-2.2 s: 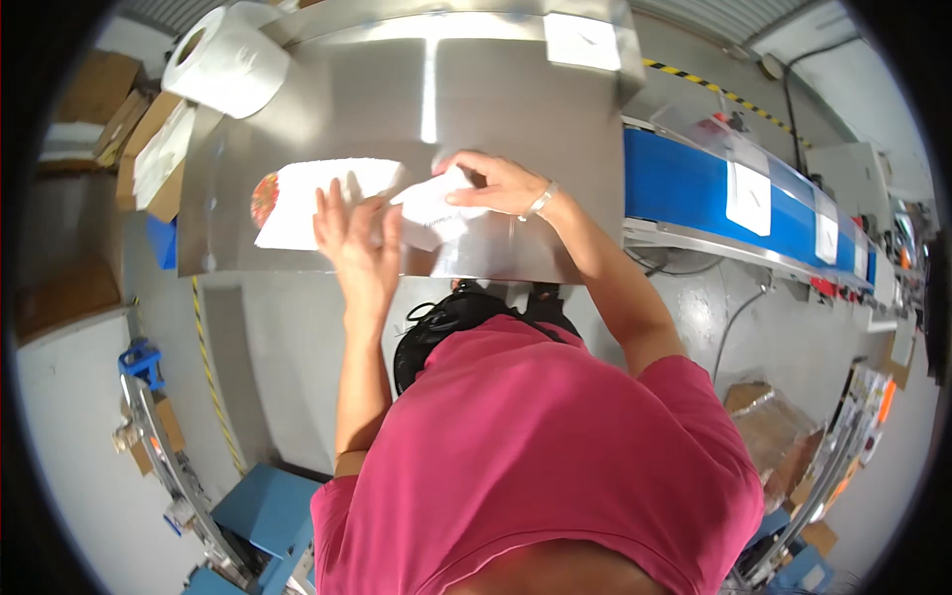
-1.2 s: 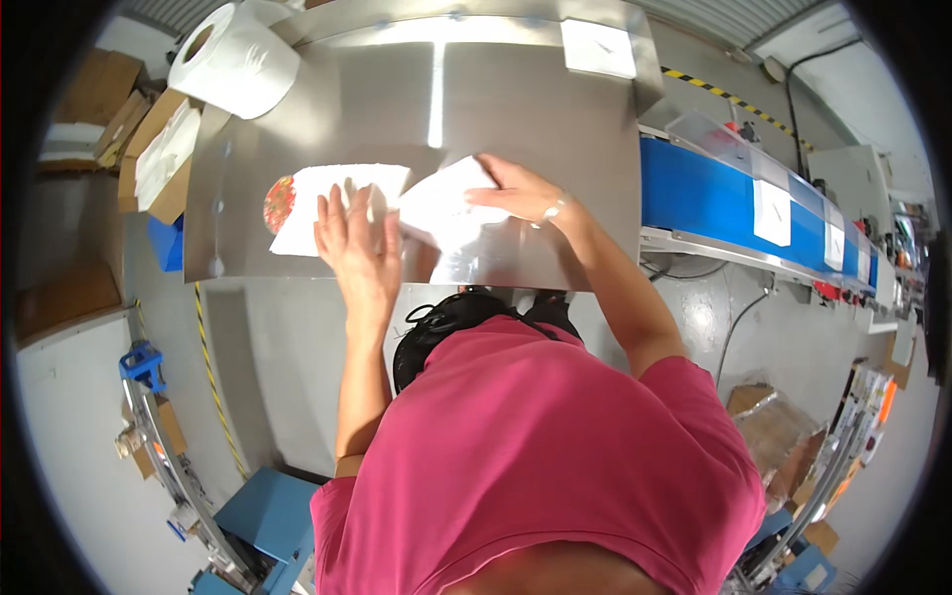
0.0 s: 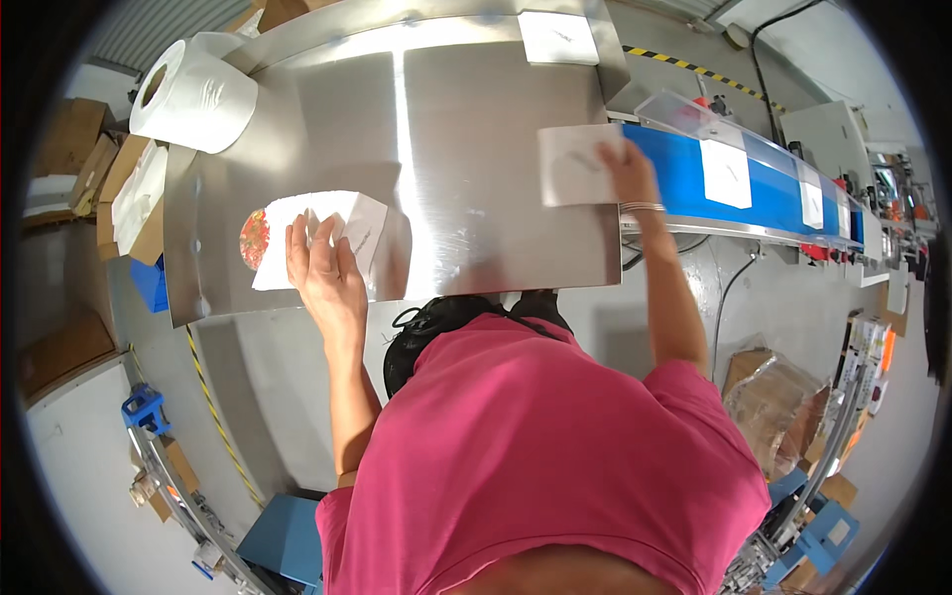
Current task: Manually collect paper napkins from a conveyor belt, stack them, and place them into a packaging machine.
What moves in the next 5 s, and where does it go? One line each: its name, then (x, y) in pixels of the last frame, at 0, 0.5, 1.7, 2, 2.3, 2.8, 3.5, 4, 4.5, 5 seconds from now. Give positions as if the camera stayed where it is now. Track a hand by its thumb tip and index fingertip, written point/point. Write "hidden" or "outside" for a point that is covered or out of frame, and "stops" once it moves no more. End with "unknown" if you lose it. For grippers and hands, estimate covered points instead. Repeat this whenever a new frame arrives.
white folded napkin bundle: (579, 165) (819, 211) (819, 211) (819, 211) (819, 211) hidden hidden hidden hidden hidden
white folded napkin bundle: (364, 231) (368, 229) (753, 181) (753, 181) (753, 181) (753, 181) (753, 181) hidden hidden hidden
white folded napkin bundle: hidden hidden (355, 229) (616, 162) (861, 226) (861, 226) (861, 226) (861, 226) (861, 226) hidden
white folded napkin bundle: hidden hidden hidden (338, 229) (331, 229) (347, 225) (740, 182) stops
white folded napkin bundle: hidden hidden hidden hidden hidden hidden (653, 168) (877, 257) stops
white folded napkin bundle: hidden hidden hidden hidden hidden hidden (561, 220) (603, 206) (588, 202) (713, 172)
white folded napkin bundle: hidden hidden hidden hidden hidden hidden (562, 195) (633, 190) (624, 188) (613, 203)
left hand: (342, 245)/(332, 218) (362, 248)/(362, 224) (355, 238)/(321, 208) (316, 248)/(306, 225) (321, 246)/(314, 224) (334, 241)/(298, 219) (479, 231)/(460, 210) (526, 231)/(532, 196) (532, 229)/(534, 200) (500, 215)/(482, 193)
right hand: (595, 149)/(605, 152) (429, 217)/(408, 169) (399, 215)/(388, 189) (632, 153)/(645, 143) (601, 131)/(621, 106) (376, 219)/(359, 195) (663, 154)/(667, 160) (663, 171)/(676, 144) (560, 212)/(548, 174) (735, 163)/(735, 164)

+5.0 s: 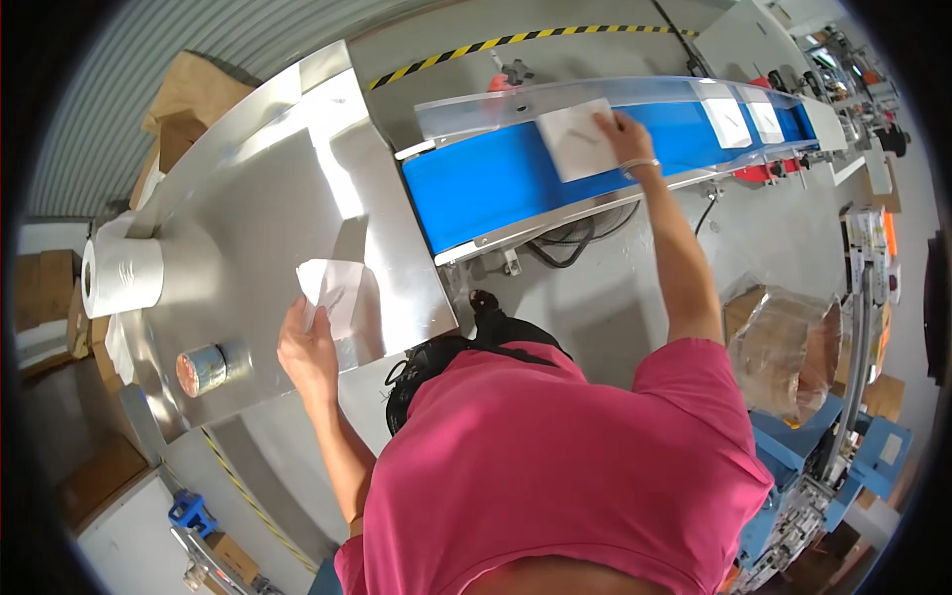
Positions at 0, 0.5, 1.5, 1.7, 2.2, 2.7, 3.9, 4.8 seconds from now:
white folded napkin bundle: (577, 140) (742, 123) (742, 123) (742, 123) (742, 123) hidden hidden hidden
white folded napkin bundle: (333, 293) (548, 228) (666, 155) (666, 155) (666, 155) hidden hidden hidden
left hand: (316, 311)/(298, 298) (466, 228)/(465, 215) (427, 299)/(429, 287) (424, 324)/(429, 310) (449, 331)/(449, 292) (547, 537)/(570, 531) outside (641, 565)/(671, 558)
right hand: (592, 118)/(600, 118) (510, 227)/(487, 174) (617, 265)/(618, 267) (504, 330)/(505, 330) (422, 412)/(430, 401) (446, 516)/(444, 511) outside (632, 588)/(645, 588)

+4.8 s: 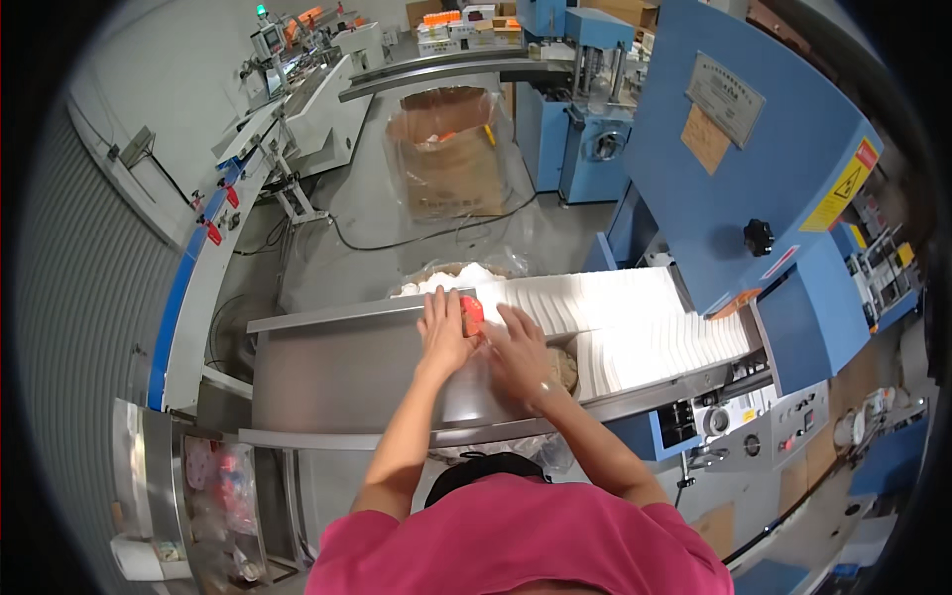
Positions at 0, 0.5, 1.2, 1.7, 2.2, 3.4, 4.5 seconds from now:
long row of white napkins: (577, 302) (575, 301) (573, 299) (567, 305) (569, 305) (563, 304) (477, 308)
red can: (467, 315) (454, 405) (461, 398) stops
left hand: (471, 338)/(452, 291) (474, 375)/(475, 344) (498, 293)/(484, 286) (471, 296)/(475, 298) (474, 296)/(479, 299) (472, 299)/(476, 300) (419, 311)/(419, 297)
right hand: (491, 354)/(486, 329) (494, 343)/(490, 319) (644, 298)/(645, 296) (656, 269)/(659, 271) (661, 268)/(666, 272) (639, 276)/(655, 282) (543, 282)/(560, 288)

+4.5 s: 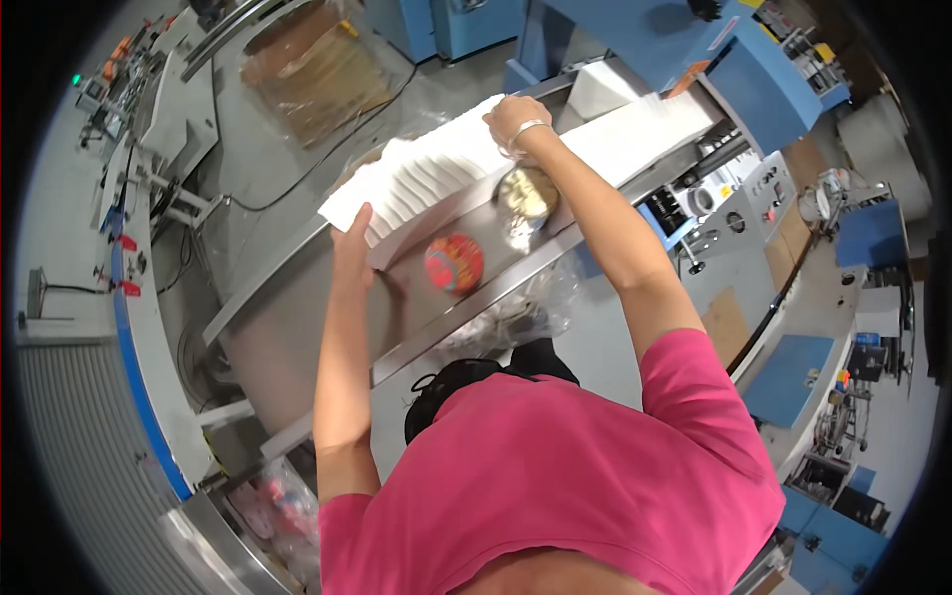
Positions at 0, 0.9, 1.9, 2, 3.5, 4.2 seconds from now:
long row of white napkins: (424, 176) (375, 231) (381, 235) (379, 235) (324, 324) (216, 497)
red can: (454, 263) (454, 263) (555, 118) (553, 117) (495, 150) hidden
left hand: (366, 208)/(356, 198) (308, 263)/(302, 254) (299, 281)/(286, 274) (298, 281)/(285, 275) (278, 352)/(288, 338) (231, 539)/(228, 525)
right hand: (482, 120)/(500, 122) (447, 187)/(480, 165) (542, 109)/(556, 91) (539, 107)/(555, 90) (370, 295)/(379, 257) (202, 456)/(192, 434)

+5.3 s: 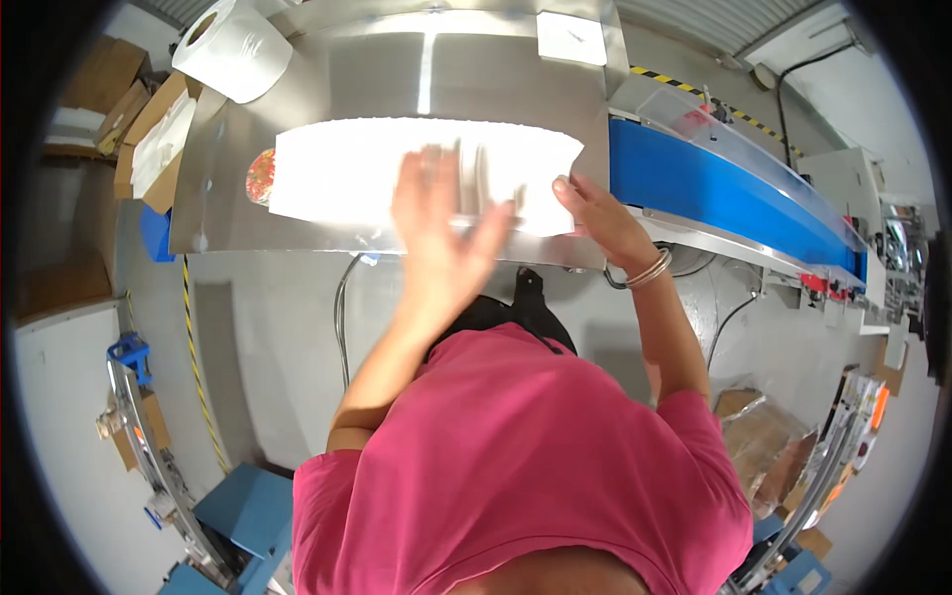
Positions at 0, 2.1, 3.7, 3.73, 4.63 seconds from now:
long row of white napkins: (424, 174) (433, 165) (405, 162) stops
white folded napkin bundle: hidden (661, 166) (837, 220) (837, 220) hidden
white folded napkin bundle: hidden (528, 186) (768, 190) stops
white folded napkin bundle: hidden hidden (560, 173) (573, 170) (730, 183)
left hand: (496, 206)/(442, 148) (510, 199)/(507, 167) (492, 194)/(479, 157) (486, 193)/(475, 159) (468, 192)/(465, 162)
right hand: (558, 181)/(554, 180) (660, 170)/(671, 157) (565, 169)/(560, 156) (587, 160)/(584, 154) (634, 151)/(639, 157)

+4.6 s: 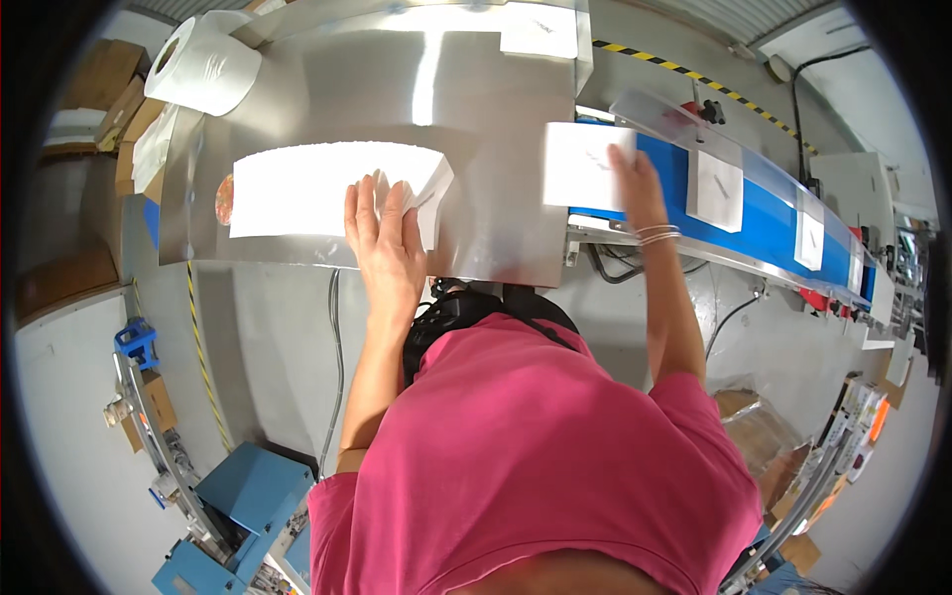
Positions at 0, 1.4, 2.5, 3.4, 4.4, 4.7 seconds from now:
long row of white napkins: (339, 190) (325, 186) (317, 194) (307, 193) (296, 189) (302, 195)
white folded napkin bundle: (588, 165) (812, 255) (812, 255) hidden hidden hidden
white folded napkin bundle: (434, 198) (728, 203) (728, 203) hidden hidden hidden
white folded napkin bundle: hidden (439, 187) (686, 181) (686, 181) hidden hidden
white folded napkin bundle: hidden hidden (536, 173) (783, 242) (783, 242) hidden
white folded napkin bundle: hidden hidden (389, 197) (826, 264) stops
white folded napkin bundle: hidden hidden hidden (345, 251) (788, 258) (788, 258)
white folded napkin bundle: hidden hidden hidden hidden (402, 191) (583, 159)
left hand: (408, 215)/(402, 185) (404, 212)/(398, 183) (368, 210)/(354, 179) (374, 209)/(368, 181) (356, 203)/(338, 178) (333, 207)/(325, 179)
right hand: (606, 153)/(614, 158) (454, 192)/(443, 151) (564, 147)/(572, 154) (426, 182)/(424, 151) (423, 171)/(426, 152) (601, 154)/(623, 141)

